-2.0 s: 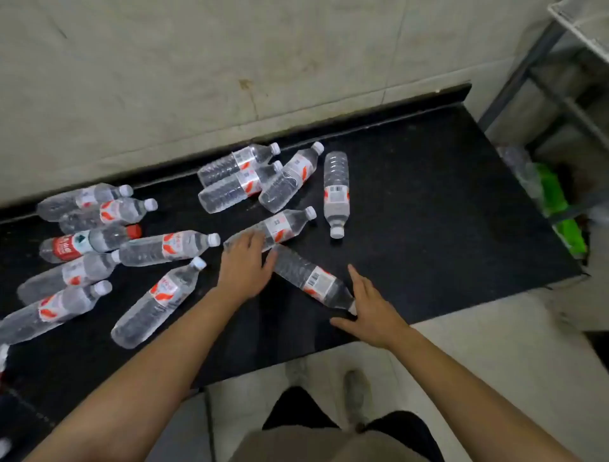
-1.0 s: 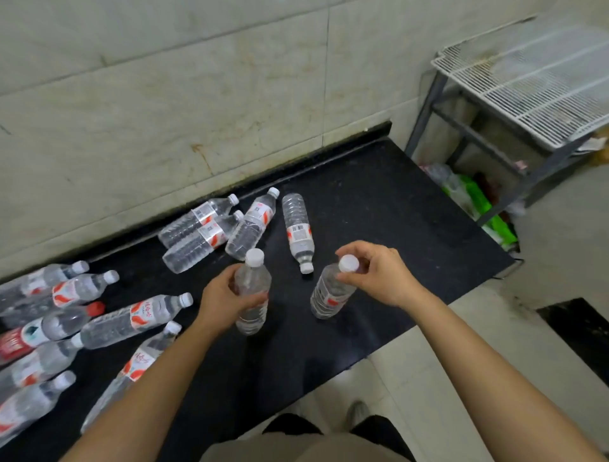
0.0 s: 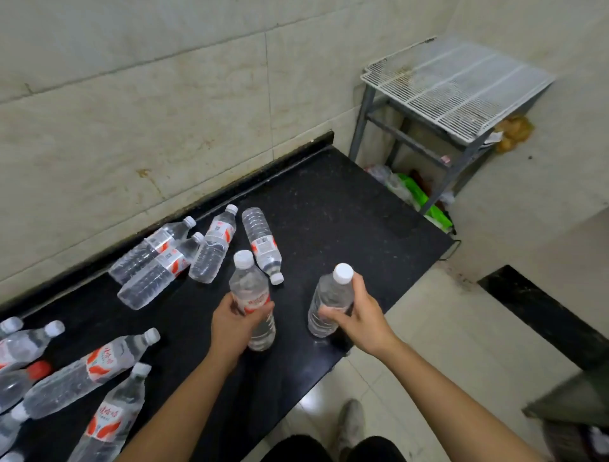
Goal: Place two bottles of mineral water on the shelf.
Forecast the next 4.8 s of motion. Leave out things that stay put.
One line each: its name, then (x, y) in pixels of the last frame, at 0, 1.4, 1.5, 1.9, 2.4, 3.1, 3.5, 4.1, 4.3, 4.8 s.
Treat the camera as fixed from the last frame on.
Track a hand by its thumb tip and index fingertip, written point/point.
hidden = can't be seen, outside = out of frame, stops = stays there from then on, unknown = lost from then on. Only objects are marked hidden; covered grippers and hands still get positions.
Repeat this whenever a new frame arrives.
clear water bottle with white cap: (252, 302) (498, 93) (495, 75) (449, 50) (418, 57) (422, 52) (429, 49) (410, 26) (404, 27) (401, 27)
clear water bottle with white cap: (329, 302) outside outside (555, 23) (513, 16) (527, 9) (544, 1) outside outside outside
left hand: (272, 308)/(255, 295) (587, 84)/(565, 61) (577, 62)/(555, 39) (505, 30)/(486, 14) (475, 32)/(451, 22) (482, 14)/outside outside outside outside outside
right hand: (321, 308)/(338, 270) outside outside (543, 25)/outside (499, 24)/outside (511, 19)/outside outside outside outside outside

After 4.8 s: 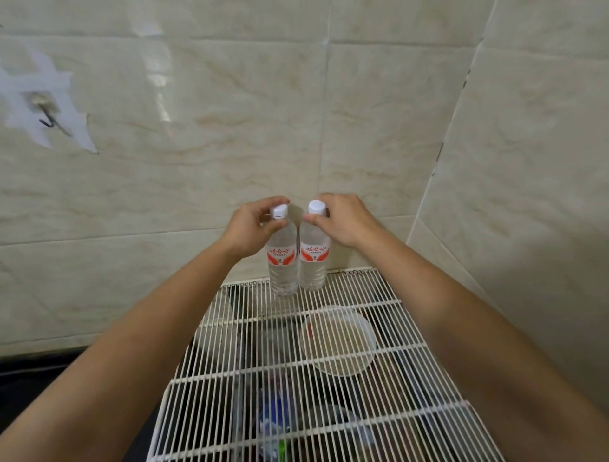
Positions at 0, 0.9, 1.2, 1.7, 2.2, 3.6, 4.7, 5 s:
left hand: (285, 222)/(286, 201) (285, 224)/(281, 198) (267, 205)/(255, 176) (55, 378)/(12, 342) outside outside outside outside
right hand: (303, 216)/(320, 215) (303, 220)/(314, 206) (320, 192)/(337, 173) (180, 311)/(187, 263) outside outside outside outside

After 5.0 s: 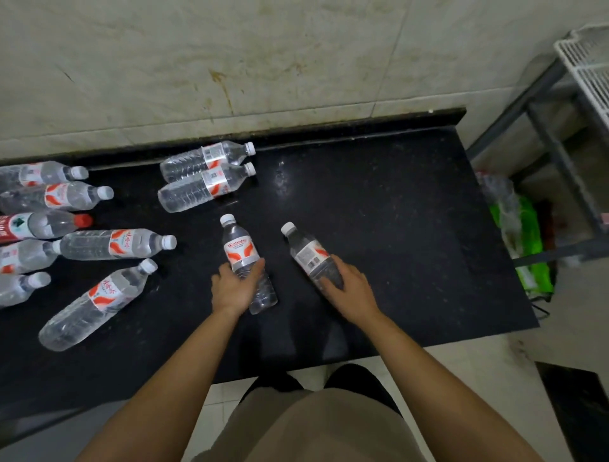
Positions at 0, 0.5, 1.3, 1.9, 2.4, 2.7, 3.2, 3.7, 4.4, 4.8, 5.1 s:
clear water bottle with white cap: (246, 263) (219, 278) (212, 279) (418, 160) outside outside outside outside outside outside outside
clear water bottle with white cap: (314, 259) (298, 285) (317, 278) outside outside outside outside outside outside outside outside
left hand: (264, 259)/(238, 267) (224, 285)/(196, 290) (231, 277)/(201, 273) (476, 183)/(424, 148) outside outside outside outside outside outside outside
right hand: (321, 279)/(330, 254) (299, 297)/(316, 280) (305, 279)/(325, 262) (555, 232)/outside outside outside outside outside outside outside outside

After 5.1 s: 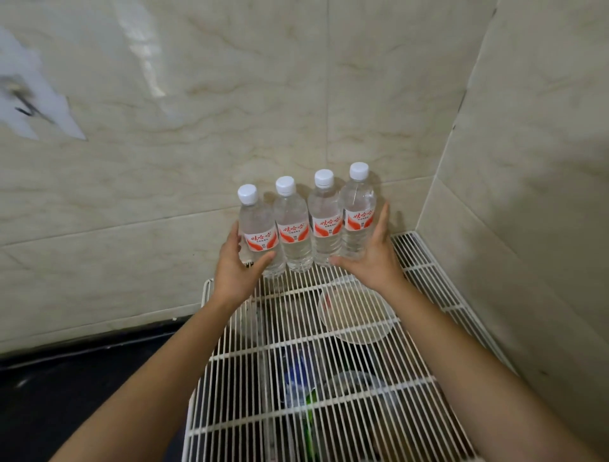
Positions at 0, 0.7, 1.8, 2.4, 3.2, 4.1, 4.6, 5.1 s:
clear water bottle with white cap: (260, 232) hidden hidden hidden hidden hidden hidden (263, 214)
left hand: (273, 252)/(241, 221) (118, 404)/(87, 379) outside outside outside outside outside outside
right hand: (329, 259)/(386, 201) (190, 360)/(206, 300) outside outside outside outside outside outside

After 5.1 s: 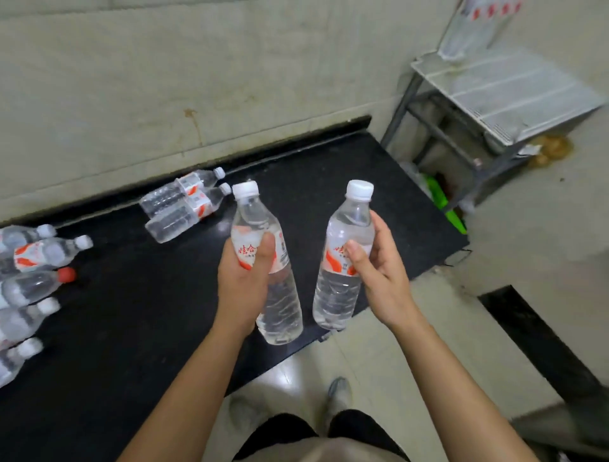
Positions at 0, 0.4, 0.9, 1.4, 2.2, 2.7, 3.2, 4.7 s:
clear water bottle with white cap: (265, 265) (495, 232) outside outside (545, 0) (504, 14) (481, 21) hidden
clear water bottle with white cap: (344, 257) outside outside outside (559, 7) (501, 18) (490, 20) hidden
left hand: (272, 231)/(261, 230) (513, 198)/(455, 187) outside outside outside (508, 27)/(490, 18) (485, 48)/(467, 43) (395, 279)/(333, 290)
right hand: (348, 242)/(358, 213) outside outside outside outside (501, 41)/(492, 31) (493, 50)/(485, 39) (385, 190)/(360, 148)

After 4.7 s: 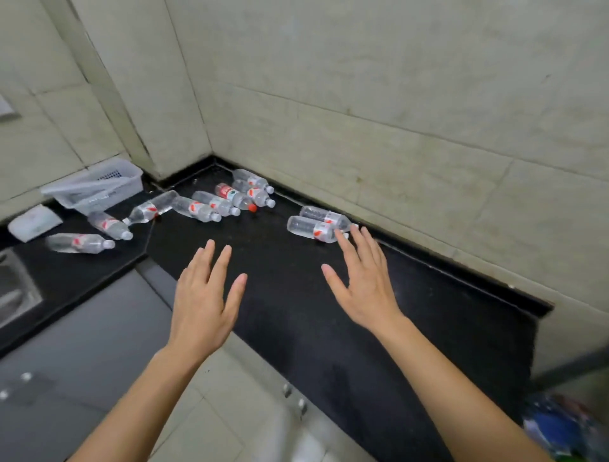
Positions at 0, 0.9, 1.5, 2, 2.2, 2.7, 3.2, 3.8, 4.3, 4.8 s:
clear water bottle with white cap: (326, 218) (326, 218) (330, 218) (328, 225) (315, 235) (282, 272) (278, 265) (277, 263) (276, 261) (340, 277)
clear water bottle with white cap: (313, 229) (313, 229) (314, 229) (313, 237) (308, 248) (298, 279) (295, 277) (304, 292) (290, 306) (349, 369)
left hand: (240, 277)/(225, 252) (260, 228)/(259, 214) (318, 209)/(322, 210) (318, 215)/(318, 217) (303, 230)/(299, 232) (269, 262)/(266, 269) (279, 254)/(283, 249) (277, 257)/(280, 243) (278, 262)/(284, 237) (332, 290)/(347, 244)
right hand: (326, 265)/(339, 229) (307, 246)/(325, 235) (320, 226)/(326, 239) (323, 227)/(329, 242) (319, 237)/(330, 249) (306, 273)/(323, 279) (285, 264)/(318, 277) (301, 275)/(320, 297) (288, 294)/(316, 307) (346, 353)/(393, 390)

